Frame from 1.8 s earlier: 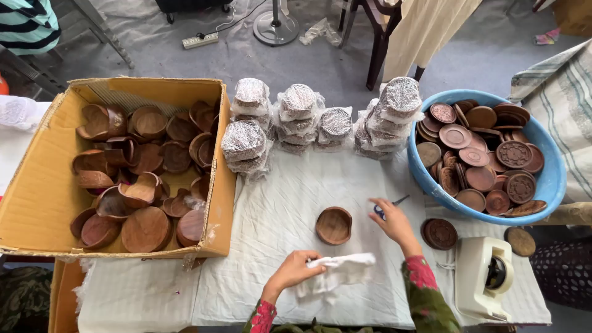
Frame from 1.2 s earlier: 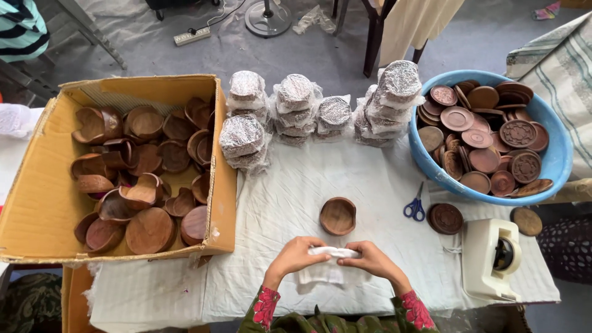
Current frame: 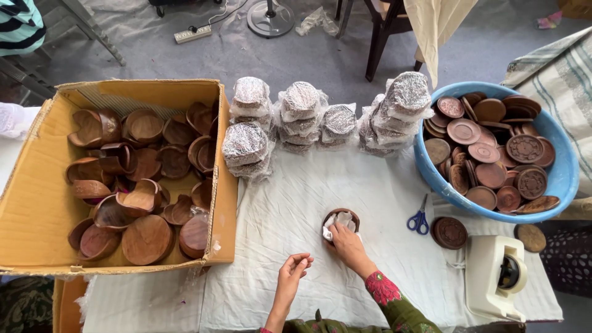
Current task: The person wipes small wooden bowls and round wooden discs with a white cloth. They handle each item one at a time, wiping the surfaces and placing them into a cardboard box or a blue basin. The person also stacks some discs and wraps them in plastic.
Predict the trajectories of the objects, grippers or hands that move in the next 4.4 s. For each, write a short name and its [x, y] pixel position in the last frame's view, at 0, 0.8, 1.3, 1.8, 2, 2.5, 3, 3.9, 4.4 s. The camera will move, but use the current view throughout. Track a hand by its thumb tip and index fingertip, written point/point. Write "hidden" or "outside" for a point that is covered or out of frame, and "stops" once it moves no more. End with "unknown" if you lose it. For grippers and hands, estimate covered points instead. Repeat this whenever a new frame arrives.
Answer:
white cloth: [340, 223] [342, 231] [355, 229] [338, 215] [337, 217] [338, 220] [378, 234] [363, 243] [334, 216]
small notched wooden bowl: [340, 227] [332, 244] [336, 235] [334, 232] [336, 233] [335, 237] [318, 231] [325, 231] [326, 242]
left hand: [304, 260]/[309, 256] [343, 261]/[328, 221] [342, 247]/[334, 213] [350, 250]/[332, 210] [353, 251]/[329, 210] [349, 255]/[329, 215] [329, 243]/[300, 218] [321, 226]/[323, 222] [316, 240]/[322, 233]
right hand: [325, 242]/[330, 231] [353, 227]/[339, 234] [340, 236]/[349, 231] [337, 212]/[341, 207] [340, 208]/[336, 211] [336, 221]/[341, 213] [398, 223]/[391, 216] [378, 244]/[372, 234] [336, 220]/[329, 210]

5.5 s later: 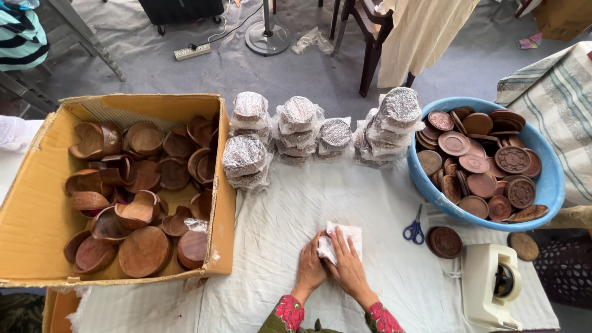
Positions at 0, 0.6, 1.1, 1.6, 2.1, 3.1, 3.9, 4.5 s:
white cloth: [342, 240] [341, 242] [337, 229] [341, 230] [344, 237] [369, 238] [336, 228] [346, 250]
small notched wooden bowl: [326, 257] [332, 239] [323, 246] [327, 248] [325, 248] [337, 240] [331, 253] [331, 249]
left hand: [330, 258]/[318, 231] [329, 257]/[315, 228] [334, 260]/[318, 238] [340, 263]/[315, 227] [328, 253]/[318, 230] [354, 257]/[325, 218] [349, 274]/[322, 232] [316, 238]/[337, 246]
right hand: [325, 259]/[333, 230] [325, 262]/[324, 237] [312, 238]/[320, 215] [327, 235]/[339, 214] [319, 249]/[331, 225] [383, 222]/[370, 217] [333, 232]/[339, 224] [336, 251]/[342, 247]

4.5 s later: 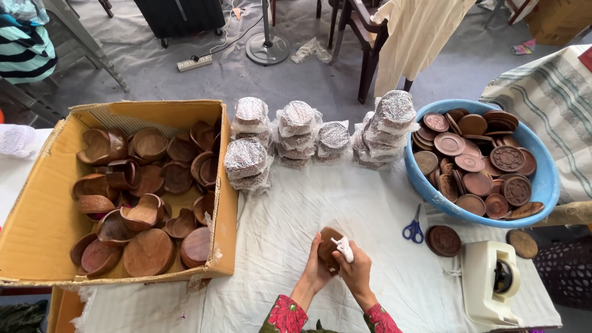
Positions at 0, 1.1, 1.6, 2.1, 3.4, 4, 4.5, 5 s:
white cloth: [344, 248] [390, 277] [365, 267] [359, 275] [419, 263] [359, 267] [357, 254] [341, 266]
small notched wooden bowl: [330, 249] [337, 251] [329, 259] [336, 255] [325, 227] stops
dark flower-carved wooden disc: [444, 240] [444, 240] [444, 240] [444, 240] hidden [333, 275] [342, 270] [335, 270]
left hand: [316, 237]/[336, 245] [346, 272]/[319, 236] [338, 280]/[318, 241] [340, 277]/[319, 237] [304, 250]/[303, 241] [327, 263]/[343, 263] [329, 259]/[346, 259] [322, 256]/[343, 257]
right hand: [334, 249]/[341, 245] [420, 262]/[406, 258] [343, 254]/[341, 235] [362, 266]/[365, 250] [410, 251]/[424, 251] [332, 267]/[337, 245] [359, 239]/[361, 231] [337, 271]/[344, 249]

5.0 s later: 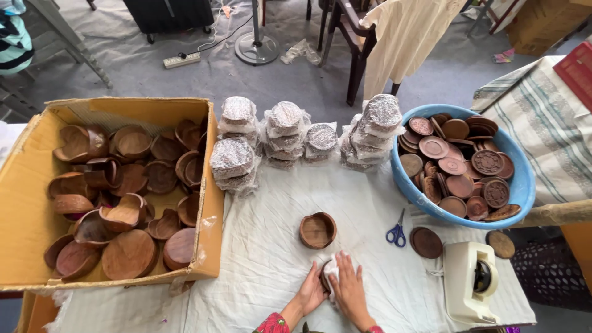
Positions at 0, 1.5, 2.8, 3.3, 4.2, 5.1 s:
white cloth: [333, 272] [342, 265] [332, 277] [336, 275] [354, 260] [349, 271]
dark flower-carved wooden disc: [327, 276] hidden [332, 273] [338, 274] [349, 276] [341, 287]
left hand: [314, 261]/[335, 263] [309, 260]/[334, 261] [317, 266]/[331, 264] [318, 264]/[333, 263] [356, 295]/[344, 258] [352, 320]/[339, 262]
right hand: [330, 277]/[336, 255] [320, 262]/[336, 243] [320, 284]/[325, 262] [326, 288]/[326, 264] [359, 250]/[348, 251] [351, 259]/[341, 270]

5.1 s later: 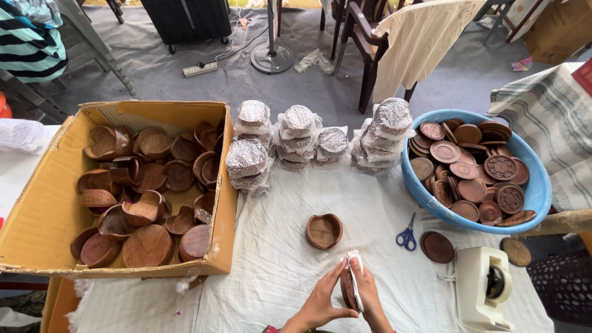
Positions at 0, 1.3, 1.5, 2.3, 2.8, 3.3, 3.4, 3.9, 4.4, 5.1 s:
white cloth: [355, 273] [355, 274] [358, 270] [353, 284] [352, 290] [423, 253] [431, 250] [431, 248] [435, 264] [379, 284]
dark flower-carved wooden disc: [348, 288] [345, 301] [348, 294] [319, 245] [324, 234] stops
dark smooth rimmed wooden disc: [438, 247] [438, 247] [438, 247] [438, 247] [438, 247] [438, 247] [438, 247] [427, 244] [429, 259] [362, 282]
brown finely patterned wooden disc: hidden hidden hidden hidden hidden hidden hidden hidden [429, 260] [359, 283]
left hand: [358, 318]/[345, 261] [349, 329]/[356, 280] [354, 316]/[359, 285] [332, 265]/[307, 227] [329, 252]/[322, 228] [318, 270]/[315, 257] [307, 276]/[305, 264] [295, 279]/[294, 270] [299, 285]/[300, 278] [345, 261]/[364, 255]
right hand: [357, 261]/[347, 272] [355, 271]/[350, 267] [357, 263]/[352, 264] [352, 280]/[350, 284] [348, 287]/[348, 285] [416, 254]/[428, 250] [422, 249]/[439, 240] [416, 251]/[442, 238] [418, 268]/[446, 255] [374, 303]/[378, 269]

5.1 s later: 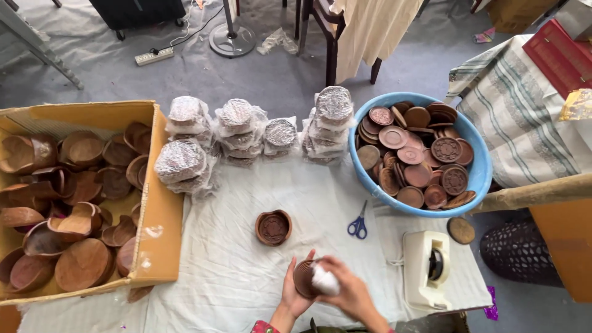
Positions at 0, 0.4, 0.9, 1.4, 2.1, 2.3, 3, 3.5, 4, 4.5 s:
white cloth: [325, 279] [430, 198] [333, 275] [287, 282] [282, 261] [270, 267] [295, 267] [271, 266] [300, 252] [289, 270]
dark smooth rimmed wooden disc: [312, 277] [424, 194] [438, 193] stops
brown finely patterned wooden disc: [307, 279] [323, 268] hidden hidden hidden hidden [279, 272] hidden hidden hidden
left hand: [294, 258]/[314, 250] [308, 250]/[321, 238] [308, 258]/[330, 242] [267, 271]/[284, 251] [274, 264]/[293, 252] [257, 255]/[276, 236] [268, 262]/[256, 233] [251, 263]/[276, 240] [293, 285]/[285, 246] [280, 281]/[268, 244]
right hand: [320, 299]/[324, 264] [416, 207]/[436, 185] [324, 298]/[313, 271] [281, 299]/[277, 268] [272, 252]/[276, 229] [252, 278]/[258, 246] [293, 249]/[288, 246] [255, 271]/[255, 244] [307, 238]/[291, 234] [288, 256]/[283, 255]

